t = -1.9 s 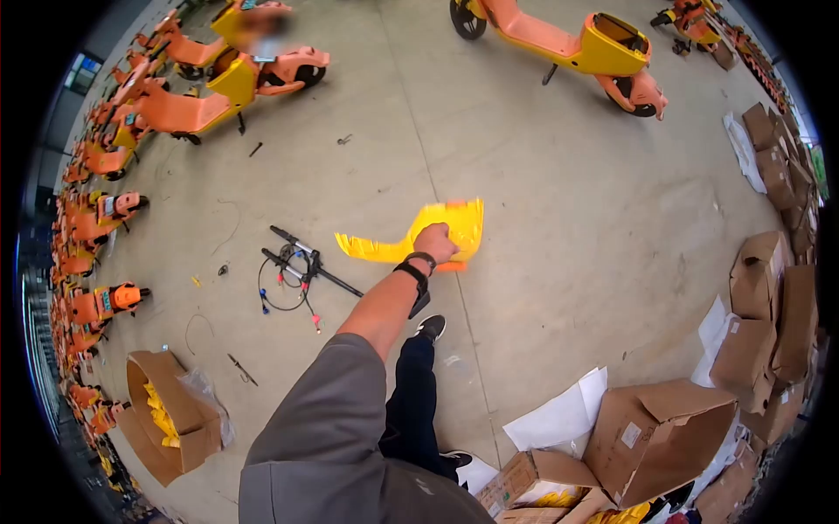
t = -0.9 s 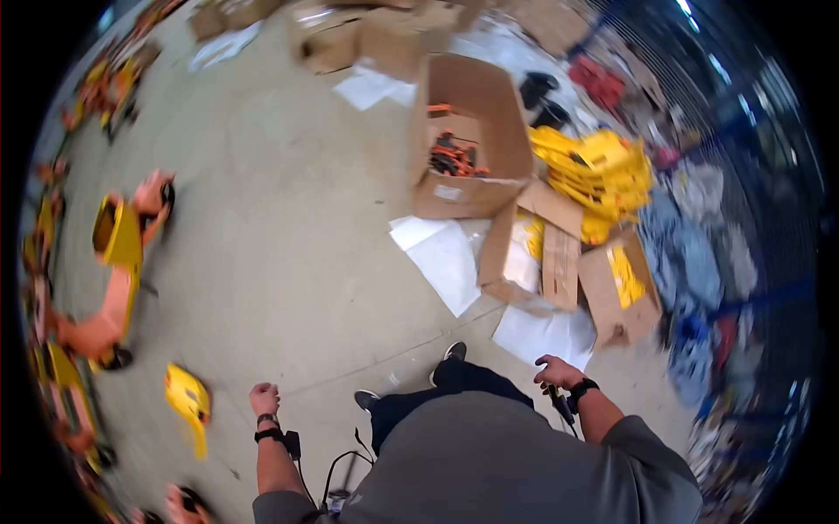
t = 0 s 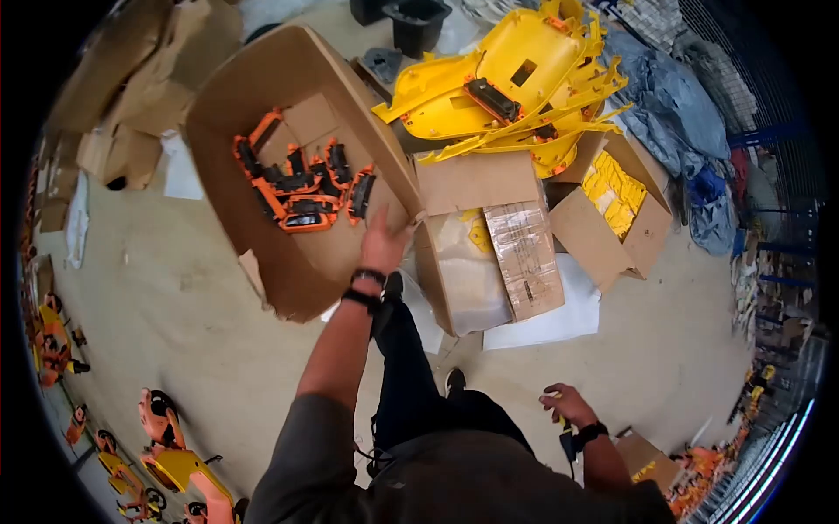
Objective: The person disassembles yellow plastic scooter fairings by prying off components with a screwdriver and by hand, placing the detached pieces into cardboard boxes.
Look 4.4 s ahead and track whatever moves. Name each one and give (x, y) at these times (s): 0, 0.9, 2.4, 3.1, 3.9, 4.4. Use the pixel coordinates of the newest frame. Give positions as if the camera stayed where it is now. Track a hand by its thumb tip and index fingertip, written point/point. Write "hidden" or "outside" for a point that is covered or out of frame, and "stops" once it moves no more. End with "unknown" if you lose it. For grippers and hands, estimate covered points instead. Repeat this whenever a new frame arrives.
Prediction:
yellow scooter fairing with orange trim: (505, 76) (400, 140) (503, 385) (520, 392) (521, 405) (517, 405)
yellow-handled screwdriver: (561, 417) hidden (688, 418) (633, 435) (641, 451) (664, 465)
narrow yellow plastic cover strip: hidden (478, 226) (669, 416) (594, 444) (611, 456) (652, 462)
left hand: (409, 231)/(385, 205) (430, 168)/(425, 159) (537, 463)/(547, 431) (573, 519)/(596, 485) (585, 511)/(602, 482) (550, 498)/(570, 470)
right hand: (542, 400)/(546, 394) (478, 236)/(477, 231) (718, 378)/(718, 364) (613, 451)/(608, 437) (621, 466)/(627, 442) (649, 473)/(650, 464)

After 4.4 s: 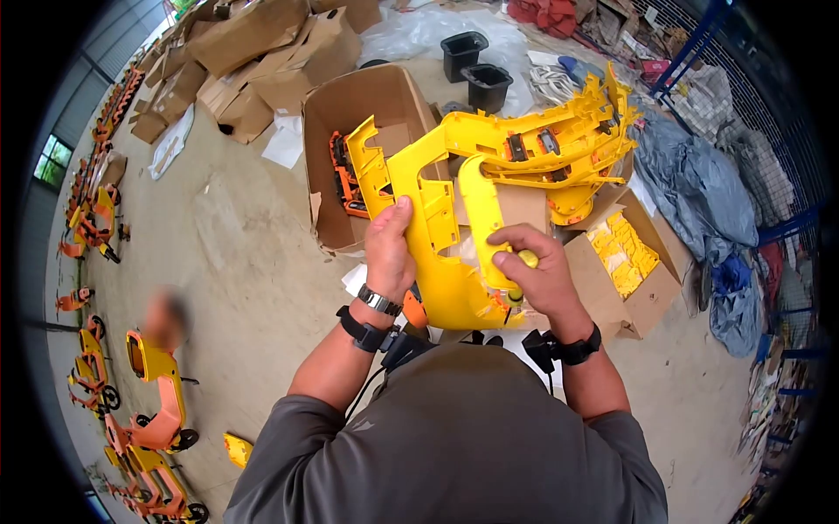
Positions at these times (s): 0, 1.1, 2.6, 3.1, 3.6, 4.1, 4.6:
yellow scooter fairing with orange trim: (439, 269) (439, 272) (441, 279) (451, 275) (468, 249) (478, 240) (479, 234)
yellow-handled screwdriver: (522, 272) hidden (504, 296) (508, 294) (513, 292) (528, 299) (522, 287)
narrow yellow plastic cover strip: (484, 220) (456, 217) (463, 230) (481, 212) (508, 206) (520, 201) (517, 192)
left hand: (403, 198)/(422, 198) (409, 204)/(425, 206) (451, 223)/(452, 209) (473, 217)/(465, 199) (486, 249)/(480, 215) (494, 259)/(494, 237) (494, 255)/(497, 229)
right hand: (499, 261)/(493, 240) (467, 207)/(470, 215) (464, 276)/(461, 262) (469, 266)/(465, 257) (493, 253)/(485, 247) (509, 254)/(507, 237) (503, 245)/(501, 233)

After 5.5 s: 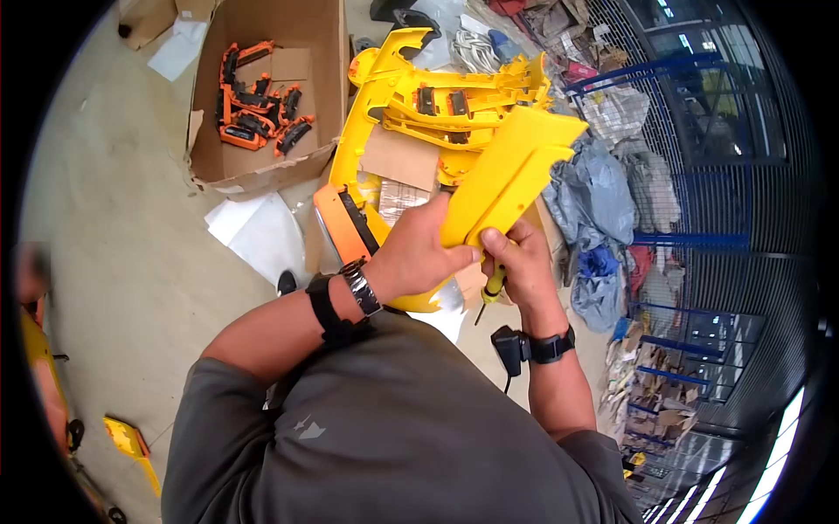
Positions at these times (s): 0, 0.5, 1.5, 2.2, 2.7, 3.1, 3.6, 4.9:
yellow scooter fairing with orange trim: (465, 210) (416, 216) (455, 174) (412, 166) (447, 181) (541, 217) (572, 231) (479, 196)
yellow-handled screwdriver: (492, 286) (470, 272) (514, 206) (444, 306) (488, 258) (597, 226) (560, 184) (509, 156)
narrow yellow plastic cover strip: (522, 194) (471, 123) (480, 86) (443, 45) (438, 72) (564, 118) (608, 144) (482, 126)
left hand: (474, 247)/(467, 211) (440, 178)/(453, 146) (451, 152)/(445, 113) (434, 117)/(426, 90) (457, 125)/(442, 93) (564, 159)/(554, 133) (671, 226)/(651, 107) (507, 141)/(483, 88)
right hand: (487, 230)/(477, 219) (477, 254)/(468, 247) (521, 205)/(507, 180) (462, 319)/(433, 291) (487, 264)/(478, 250) (591, 211)/(588, 179) (565, 199)/(532, 161) (501, 174)/(494, 156)

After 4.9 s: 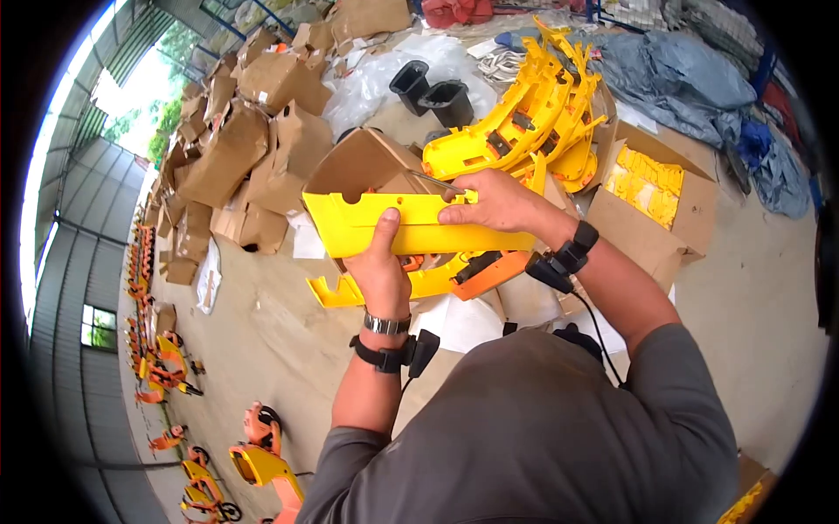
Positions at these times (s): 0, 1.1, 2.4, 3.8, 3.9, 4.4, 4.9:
yellow scooter fairing with orange trim: (439, 241) (441, 219) (453, 261) (459, 278) (461, 274) (446, 279) (441, 282)
yellow-handled screwdriver: (452, 191) (495, 175) (482, 274) (498, 311) (502, 316) (470, 279) (466, 280)
narrow yellow plastic cover strip: (393, 210) (394, 188) (407, 252) (380, 271) (384, 274) (403, 268) (404, 260)
left hand: (392, 214)/(369, 197) (403, 208)/(387, 195) (427, 277)/(414, 253) (422, 307)/(403, 273) (429, 311)/(410, 277) (440, 302)/(421, 267) (441, 292)/(424, 263)
right hand: (444, 214)/(454, 196) (485, 136)/(469, 156) (461, 290)/(457, 276) (521, 328)/(495, 301) (522, 333)/(496, 306) (464, 300)/(465, 281) (458, 297)/(468, 286)

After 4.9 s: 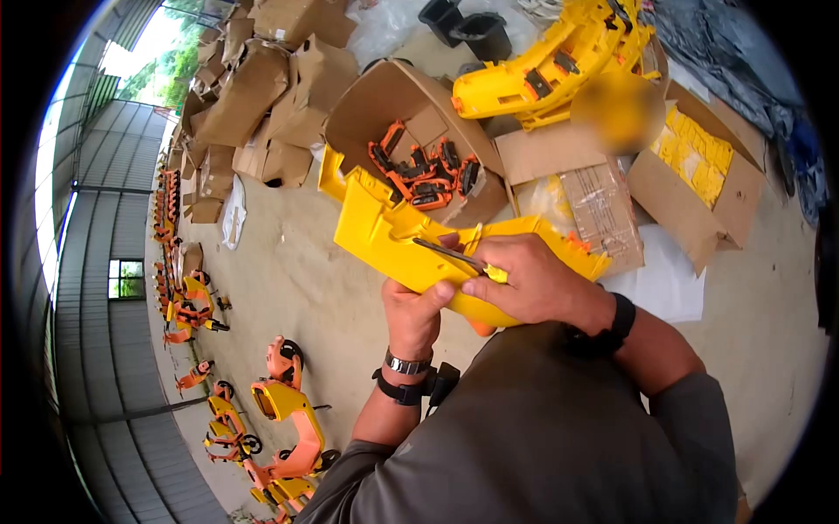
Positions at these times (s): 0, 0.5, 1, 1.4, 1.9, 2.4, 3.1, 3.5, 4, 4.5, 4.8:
yellow scooter fairing with orange trim: (452, 269) (462, 268) (481, 260) (454, 264) (456, 293) (475, 288) (467, 260) (437, 213) (522, 270) (693, 312) (682, 268)
yellow-handled screwdriver: (482, 267) (484, 275) (492, 291) (476, 275) (483, 239) (529, 264) (538, 200) (510, 268) (621, 267) (780, 320) (729, 387)
narrow yellow plastic cover strip: (409, 240) (417, 266) (429, 275) (432, 277) (448, 247) (472, 226) (408, 202) hidden hidden hidden hidden
left hand: (449, 285)/(435, 240) (395, 282)/(379, 244) (435, 296)/(405, 256) (436, 301)/(411, 253) (432, 271)/(415, 230) (466, 253)/(450, 230) (397, 244)/(417, 235) (457, 265)/(456, 247) (412, 218)/(452, 190) (643, 298)/(648, 279) (682, 269)/(668, 263)
right hand: (471, 289)/(484, 273) (498, 301)/(497, 289) (519, 316)/(514, 297) (470, 301)/(480, 282) (470, 267)/(472, 262) (493, 241)/(494, 245) (493, 178)/(491, 172) (471, 249)/(463, 224) (584, 251)/(583, 242) (791, 283)/(782, 276) (736, 362)/(731, 364)

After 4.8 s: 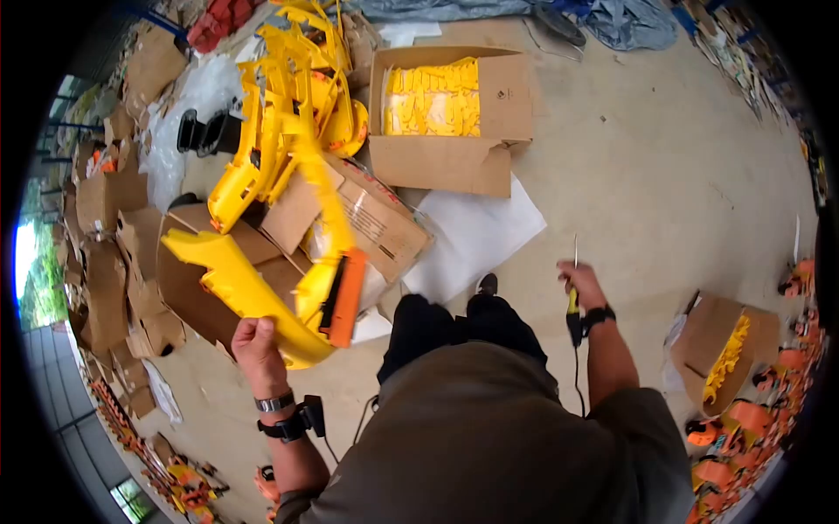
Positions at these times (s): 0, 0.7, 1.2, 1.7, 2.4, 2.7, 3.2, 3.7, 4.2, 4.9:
yellow scooter fairing with orange trim: (282, 308) (353, 312) (377, 315) (338, 238) (386, 243) (370, 254) (392, 243) (371, 193) (346, 166) (364, 200)
yellow-handled screwdriver: (574, 291) (472, 116) (458, 108) (440, 88) (462, 205) (458, 185) (434, 203) (420, 170) (408, 174) (415, 180)
narrow yellow plastic cover strip: hidden hidden (458, 120) (390, 109) (371, 176) (357, 165) (338, 158) (331, 161) (310, 152) (315, 165)
left hand: (264, 319)/(267, 315) (334, 312)/(340, 325) (359, 317)/(364, 329) (338, 233)/(348, 256) (382, 208)/(383, 213) (364, 225)/(367, 222) (372, 189)/(376, 189) (357, 186)/(361, 187) (348, 176)/(310, 172) (330, 192)/(305, 176)
right hand: (561, 265)/(560, 267) (478, 119)/(476, 115) (464, 110)/(460, 107) (414, 86)/(405, 90) (418, 196)/(412, 185) (397, 169)/(382, 159) (373, 180)/(373, 176) (363, 137)/(375, 161) (349, 137)/(362, 162) (356, 147)/(367, 169)

